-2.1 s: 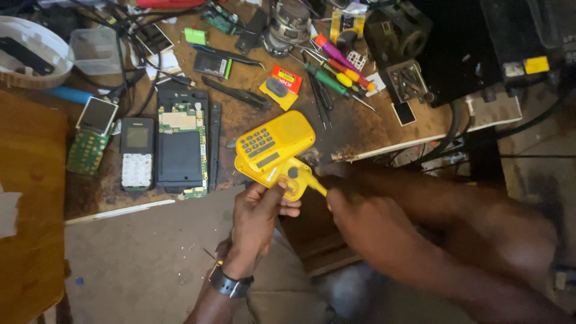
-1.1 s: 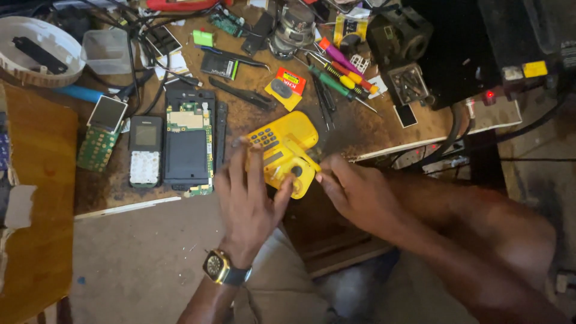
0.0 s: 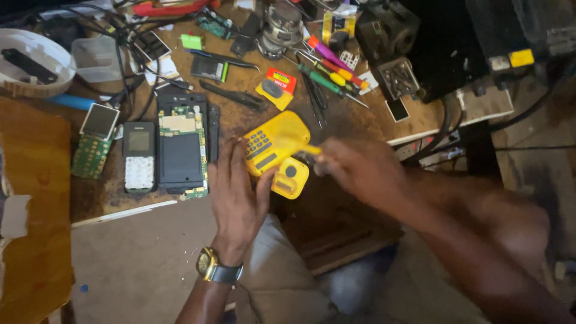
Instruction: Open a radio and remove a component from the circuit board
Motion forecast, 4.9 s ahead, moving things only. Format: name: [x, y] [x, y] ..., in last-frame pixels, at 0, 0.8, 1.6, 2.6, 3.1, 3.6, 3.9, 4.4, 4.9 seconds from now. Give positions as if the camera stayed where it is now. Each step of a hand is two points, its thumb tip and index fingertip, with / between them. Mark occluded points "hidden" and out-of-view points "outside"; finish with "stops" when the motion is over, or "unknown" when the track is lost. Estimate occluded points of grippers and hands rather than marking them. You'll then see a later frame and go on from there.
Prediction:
yellow toothbrush: [311, 149] [316, 147] [290, 161] [299, 154] [280, 170] [278, 181] [281, 181] [299, 157] [335, 70]
left hand: [277, 167]/[244, 139] [277, 166]/[245, 139] [276, 176]/[230, 141] [273, 170]/[235, 141] [270, 172]/[232, 141] [278, 176]/[238, 138] [278, 172]/[233, 138] [279, 173]/[238, 138] [280, 170]/[240, 141]
right hand: [326, 163]/[323, 155] [332, 164]/[331, 159] [290, 171]/[285, 165] [308, 171]/[308, 166] [292, 187]/[285, 178] [291, 189]/[285, 182] [296, 193]/[294, 186] [299, 176]/[294, 164] [355, 103]/[349, 74]

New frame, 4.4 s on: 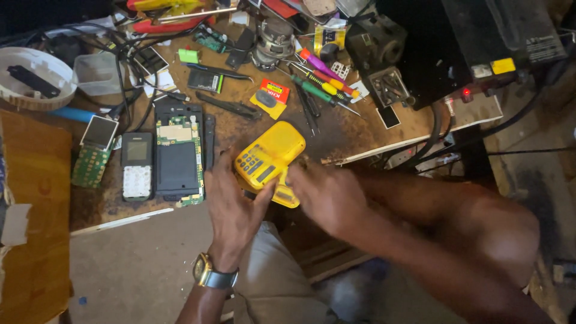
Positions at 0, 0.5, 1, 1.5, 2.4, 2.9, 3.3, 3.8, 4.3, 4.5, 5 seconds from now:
yellow radio front half with keypad and circuit board: [270, 155] [270, 154] [268, 156] [270, 160] [284, 142] [286, 136] [285, 138] [285, 145] [285, 156] [289, 164] [287, 187]
yellow radio back cover: [284, 191] [286, 187] [277, 187] [279, 191] [260, 171] [268, 176] [258, 172] [256, 173] [273, 203] [292, 216] [308, 230]
yellow toothbrush: [293, 166] [326, 81] [328, 87] stops
left hand: [275, 182]/[233, 149] [276, 179]/[235, 152] [283, 210]/[253, 203] [279, 195]/[279, 190] [261, 191]/[262, 186] [278, 198]/[271, 195] [263, 193]/[259, 188] [264, 193]/[254, 184] [205, 191]/[265, 170] [233, 182]/[279, 172] [247, 199]/[289, 179]
right hand: [294, 185]/[289, 172] [348, 112]/[340, 84] [310, 169]/[274, 131] [304, 172]/[275, 139] [309, 152]/[298, 145] [317, 145]/[300, 151] [319, 147]/[297, 150] [311, 153]/[297, 151] [314, 157]/[297, 146] [321, 150]/[302, 143] [316, 160]/[299, 151]

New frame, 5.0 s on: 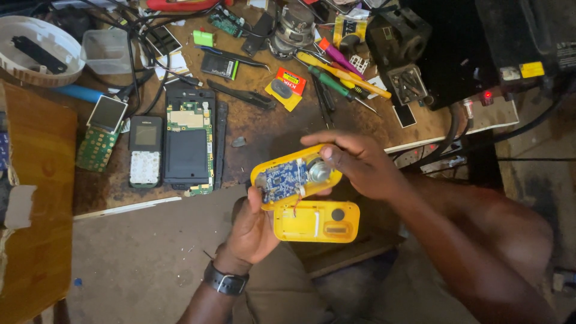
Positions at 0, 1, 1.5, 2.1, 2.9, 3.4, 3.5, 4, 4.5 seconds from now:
yellow radio front half with keypad and circuit board: [296, 176] [285, 167] [292, 174] [293, 176] [288, 175] [294, 185] [294, 185] [298, 188] [278, 174]
yellow radio back cover: [316, 221] [305, 187] [306, 201] [306, 202] [304, 203] [306, 215] [306, 216] [310, 217] [317, 205]
left hand: [255, 186]/[299, 168] [279, 220]/[273, 154] [288, 225]/[283, 161] [281, 228]/[287, 163] [278, 229]/[280, 162] [296, 205]/[286, 172] [296, 205]/[288, 171] [301, 209]/[290, 172] [278, 197]/[281, 177]
right hand: [328, 150]/[310, 140] [295, 183]/[300, 179] [303, 187]/[310, 191] [310, 191]/[313, 197] [297, 192]/[303, 191] [293, 202]/[310, 201] [295, 202]/[310, 202] [299, 202]/[315, 204] [305, 194]/[310, 191]

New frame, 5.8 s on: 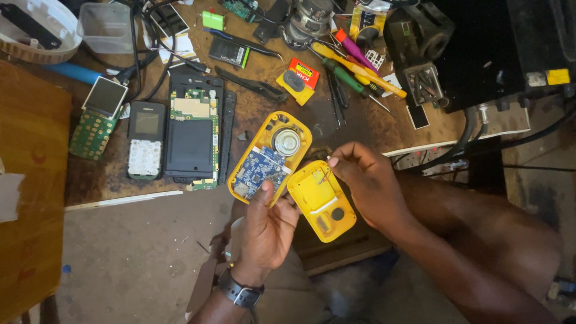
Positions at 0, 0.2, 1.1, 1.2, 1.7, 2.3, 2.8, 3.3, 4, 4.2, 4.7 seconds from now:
yellow radio front half with keypad and circuit board: [270, 159] [268, 158] [256, 153] [256, 153] [310, 170] [309, 167] [323, 173] [305, 186] [310, 178] [311, 180] [317, 175]
yellow radio back cover: [321, 201] [320, 202] [311, 206] [332, 173] [269, 54] [252, 58] stops
left hand: [267, 186]/[270, 157] [267, 186]/[271, 158] [254, 175]/[276, 155] [259, 177]/[287, 159] [304, 182]/[324, 180] [288, 180]/[323, 178] [284, 179]/[330, 189] [235, 185]/[287, 166] [251, 174]/[293, 150] [252, 178]/[293, 153] [250, 174]/[296, 161]
right hand: [333, 163]/[333, 169] [332, 162]/[333, 168] [316, 194]/[314, 168] [341, 155]/[339, 132] [277, 29]/[287, 24] [273, 30]/outside [374, 163]/[362, 137] [350, 197]/[335, 159] [347, 200]/[342, 164] [348, 198]/[343, 166] [354, 190]/[344, 160]

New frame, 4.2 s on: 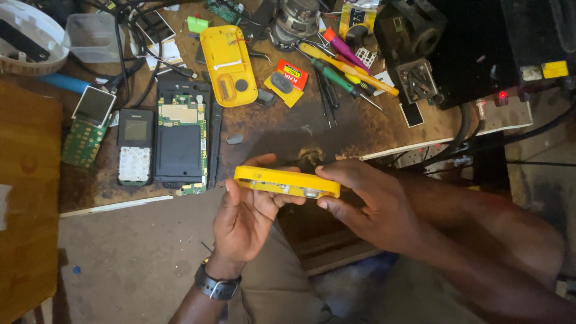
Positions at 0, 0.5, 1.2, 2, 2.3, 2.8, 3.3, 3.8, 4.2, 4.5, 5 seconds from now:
yellow radio front half with keypad and circuit board: [287, 183] [294, 178] [294, 181] [292, 185] [293, 187] [289, 199] [292, 196] [295, 195] [311, 218] [311, 223] [311, 224]
left hand: [228, 183]/[271, 157] [229, 178]/[274, 164] [240, 181]/[273, 164] [249, 190]/[268, 162] [258, 192]/[272, 163] [256, 199]/[279, 172] [255, 196]/[282, 171] [269, 191]/[282, 173] [294, 206]/[308, 192] [295, 208]/[307, 199] [295, 210]/[308, 199]
right hand: [324, 201]/[316, 169] [330, 193]/[321, 162] [324, 197]/[315, 169] [322, 201]/[312, 174] [322, 201]/[309, 173] [319, 220]/[315, 188] [324, 218]/[315, 187] [324, 210]/[313, 176] [326, 203]/[319, 184] [325, 207]/[319, 192] [324, 210]/[320, 202]

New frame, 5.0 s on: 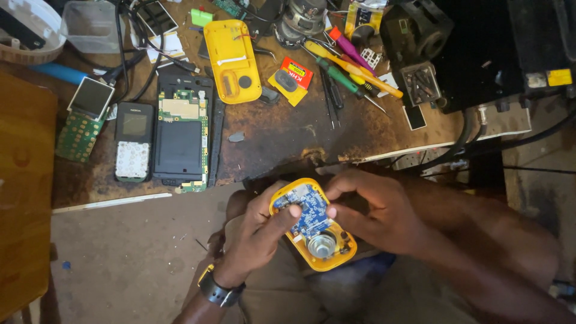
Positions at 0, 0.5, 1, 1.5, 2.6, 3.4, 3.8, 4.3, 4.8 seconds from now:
yellow radio front half with keypad and circuit board: [312, 224] [318, 229] [314, 230] [313, 230] [313, 231] [315, 221] [315, 222] [313, 212] [312, 213]
left hand: [297, 209]/[309, 199] [300, 214]/[315, 203] [300, 213]/[313, 202] [303, 209]/[314, 202] [302, 209]/[319, 198] [307, 210]/[313, 200] [303, 211]/[311, 198] [274, 195]/[298, 184] [270, 189]/[300, 183]
right hand: [327, 210]/[323, 202] [332, 218]/[331, 208] [330, 220]/[328, 208] [337, 203]/[328, 191] [332, 206]/[324, 192] [336, 192]/[323, 177] [332, 191]/[322, 177] [334, 191]/[320, 168] [329, 186]/[314, 169]

